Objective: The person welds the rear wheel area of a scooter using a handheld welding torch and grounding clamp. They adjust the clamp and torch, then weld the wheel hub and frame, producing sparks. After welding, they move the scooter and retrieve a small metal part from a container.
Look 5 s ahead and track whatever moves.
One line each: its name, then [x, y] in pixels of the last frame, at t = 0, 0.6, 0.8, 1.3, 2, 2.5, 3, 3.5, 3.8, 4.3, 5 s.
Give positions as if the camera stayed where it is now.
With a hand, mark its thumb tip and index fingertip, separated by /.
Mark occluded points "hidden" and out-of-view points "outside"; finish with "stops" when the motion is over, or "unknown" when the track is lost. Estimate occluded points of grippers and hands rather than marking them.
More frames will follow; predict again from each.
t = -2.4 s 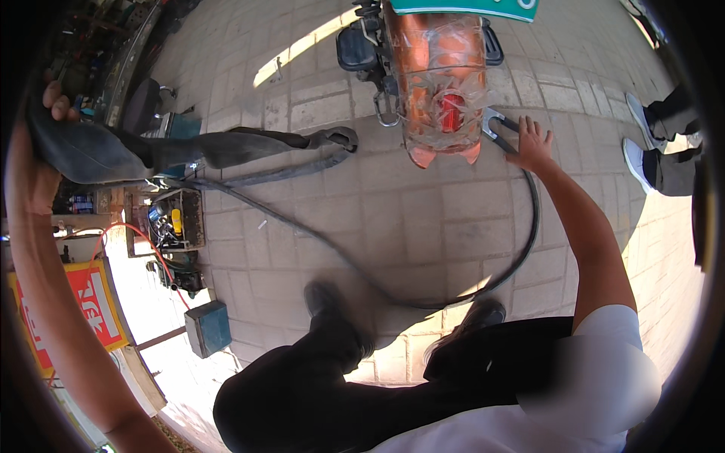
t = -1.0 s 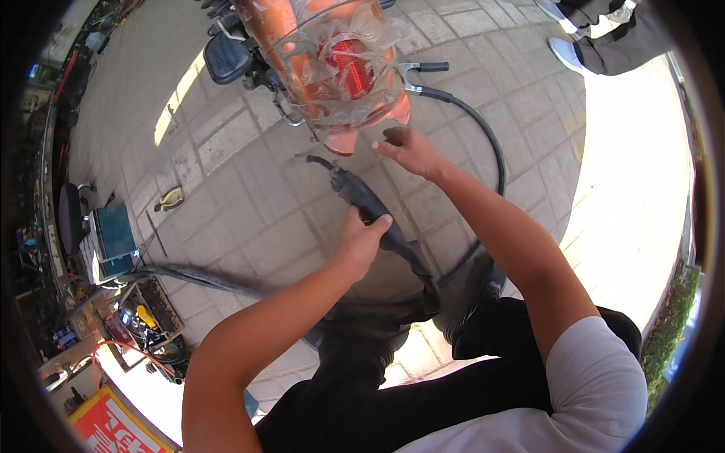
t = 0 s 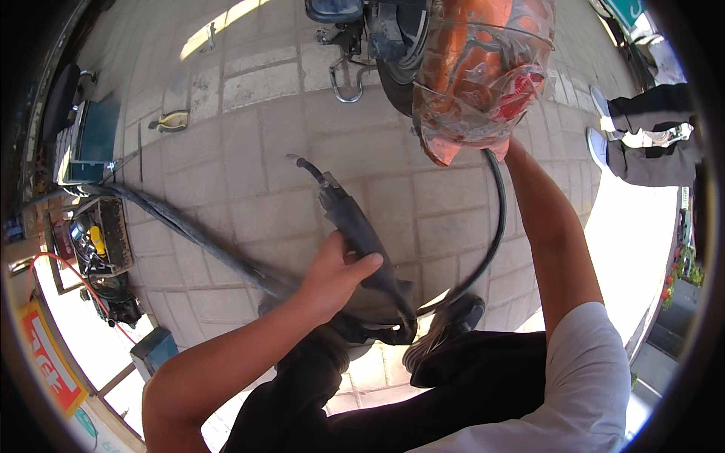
black welding torch with sleeved cable: [349, 220] [405, 178] [410, 180] [385, 175] [373, 163] [376, 172] [382, 184] [378, 178] [368, 169] [368, 155] [369, 164]
metal grounding clamp with cable: [485, 109] [485, 109] [485, 109] [485, 109] [485, 109] [485, 109] [485, 109] [485, 109] [472, 90] [494, 101] [476, 93]
left hand: [381, 255]/[371, 239] [414, 215]/[414, 202] [405, 223]/[399, 210] [375, 151]/[370, 151] [380, 148]/[371, 133] [389, 145]/[373, 128] [381, 139]/[376, 130] [369, 141]/[364, 133] [374, 143]/[365, 135] stops
right hand: [470, 122]/[479, 99] [392, 181]/[384, 188] [403, 182]/[398, 187] [383, 142]/[373, 150] [394, 119]/[378, 116] [404, 115]/[385, 112] [423, 112]/[404, 103] [385, 112]/[381, 95] [452, 130]/[476, 90] [479, 144]/[495, 124] [464, 133]/[482, 111]

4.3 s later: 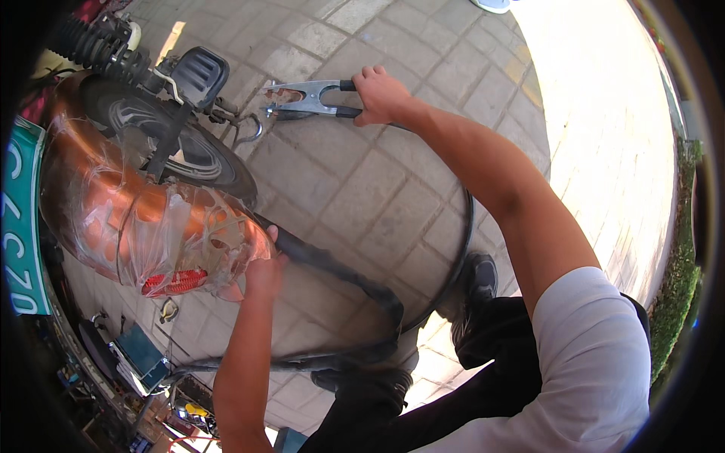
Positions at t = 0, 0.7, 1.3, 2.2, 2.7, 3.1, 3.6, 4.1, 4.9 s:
metal grounding clamp with cable: [310, 99] [289, 113] [282, 112] [294, 108] [285, 105] [264, 113] [260, 117] [267, 108] [279, 107]
right hand: [359, 123]/[356, 90] [339, 128]/[335, 93] [332, 129]/[326, 89] [341, 127]/[338, 91] [342, 107]/[328, 80] [310, 102]/[292, 80] [298, 110]/[287, 80] [281, 91]/[296, 66] [321, 71]/[319, 63]

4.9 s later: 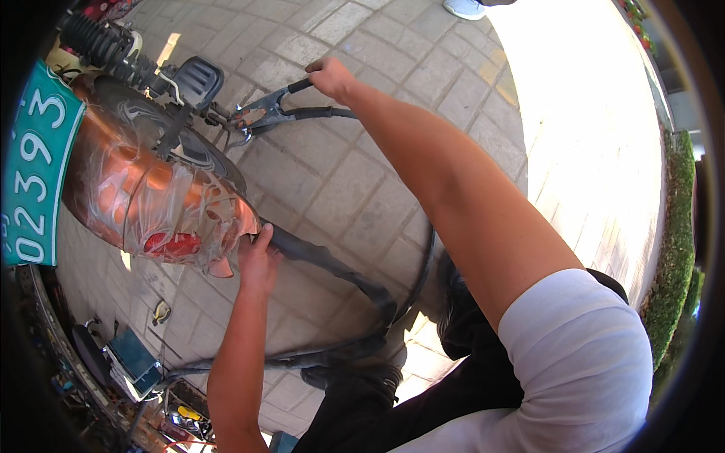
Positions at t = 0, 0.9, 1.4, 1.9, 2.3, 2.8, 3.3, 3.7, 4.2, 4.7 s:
black welding torch with sleeved cable: [275, 238] [256, 219] [257, 218] [280, 217] [297, 220] [285, 233] [288, 230] [281, 237] stops
metal grounding clamp with cable: [270, 110] [277, 123] stops
left hand: [267, 225]/[263, 222] [261, 224]/[271, 215] [414, 245]/[417, 223] [474, 289]/[504, 267] [262, 247]/[269, 245] [254, 217]/[249, 203] [252, 218]/[243, 203] [248, 219]/[240, 208] [247, 221]/[239, 207] [243, 215]/[238, 207]
right hand: [309, 78]/[306, 71] [281, 251]/[276, 218] [278, 243]/[283, 226] [282, 236]/[294, 215] [267, 215]/[274, 213] [247, 212]/[244, 216] [267, 211]/[259, 206] [256, 214]/[248, 211] stops

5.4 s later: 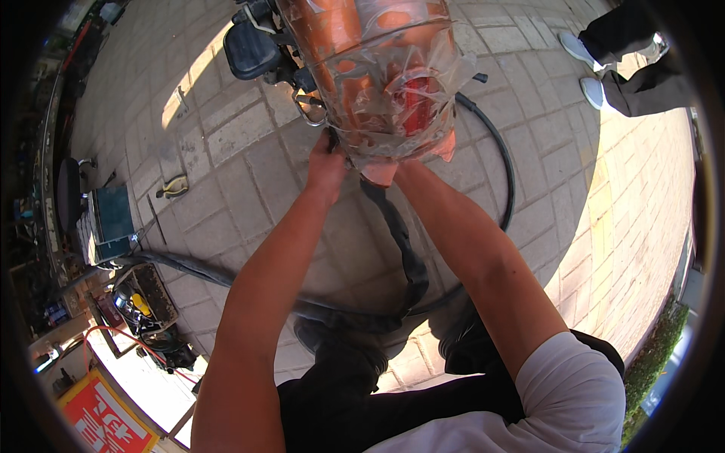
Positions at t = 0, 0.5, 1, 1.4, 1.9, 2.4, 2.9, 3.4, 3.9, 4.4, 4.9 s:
black welding torch with sleeved cable: [366, 181] [357, 180] [356, 175] [347, 180] [372, 186] [327, 229] [293, 251] [299, 250] [227, 335] hidden hidden
metal grounding clamp with cable: [472, 84] [472, 84] [472, 84] [472, 84] [472, 84] [438, 70] [428, 71] [443, 69] [566, 110] hidden hidden
left hand: [345, 141]/[339, 125] [338, 149]/[335, 134] [340, 142]/[338, 128] [328, 148]/[324, 133] [363, 157]/[372, 162] [307, 211]/[315, 218] [274, 235]/[285, 238] [277, 234]/[291, 239] [263, 326]/[262, 302] unknown
right hand: [356, 140]/[344, 137] [345, 147]/[335, 139] [352, 137]/[340, 129] [340, 145]/[330, 136] [367, 187]/[363, 167] [458, 112]/[474, 67] [449, 124]/[463, 71] [468, 113]/[475, 80] [587, 182]/[600, 124] unknown

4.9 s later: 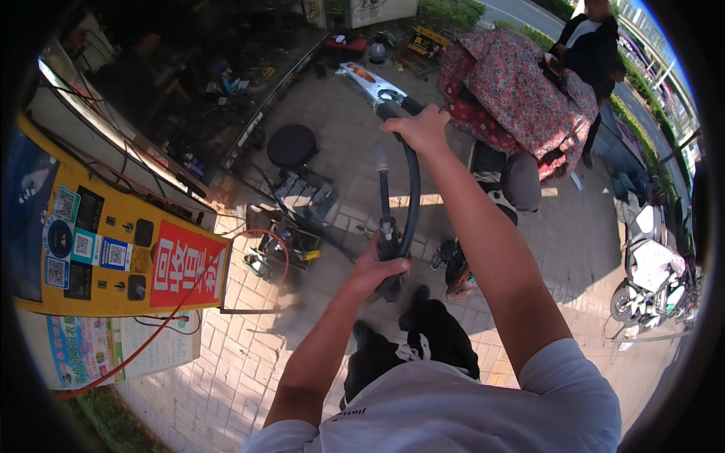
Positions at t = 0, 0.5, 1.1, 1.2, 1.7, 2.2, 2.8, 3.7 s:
black welding torch with sleeved cable: [389, 240] [248, 186] [212, 124] [214, 126] [207, 173] [219, 191] [228, 222] [236, 223]
metal grounding clamp with cable: [378, 89] [259, 86] [209, 70] [202, 77] [190, 96] hidden hidden hidden
left hand: [406, 260]/[402, 243] [267, 112]/[270, 121] [201, 130]/[212, 138] [237, 155]/[244, 160] [277, 121]/[271, 137] [229, 156]/[221, 166] [255, 177]/[255, 186] [265, 121]/[268, 128]
right hand: [384, 125]/[425, 112] [321, 222]/[327, 171] [220, 100]/[227, 99] [213, 103]/[219, 101] [199, 127]/[203, 124] [190, 169]/[193, 169] [192, 172]/[203, 178] [183, 147]/[182, 145]

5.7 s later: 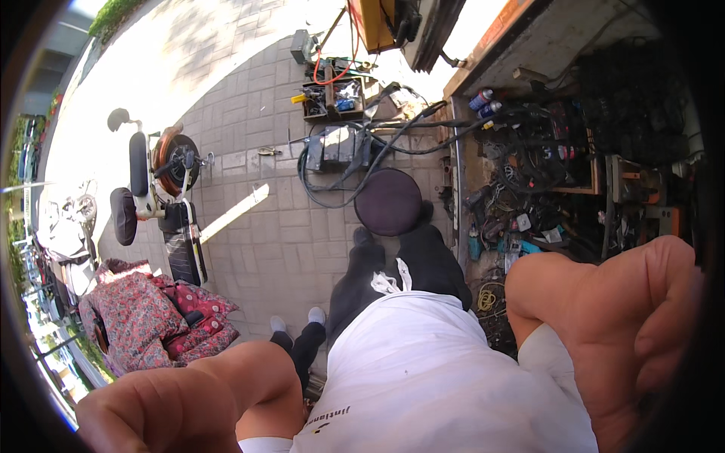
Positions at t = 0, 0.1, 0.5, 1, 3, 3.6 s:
dark sunglasses: hidden hidden [251, 281] [324, 265] [540, 238] [585, 249]

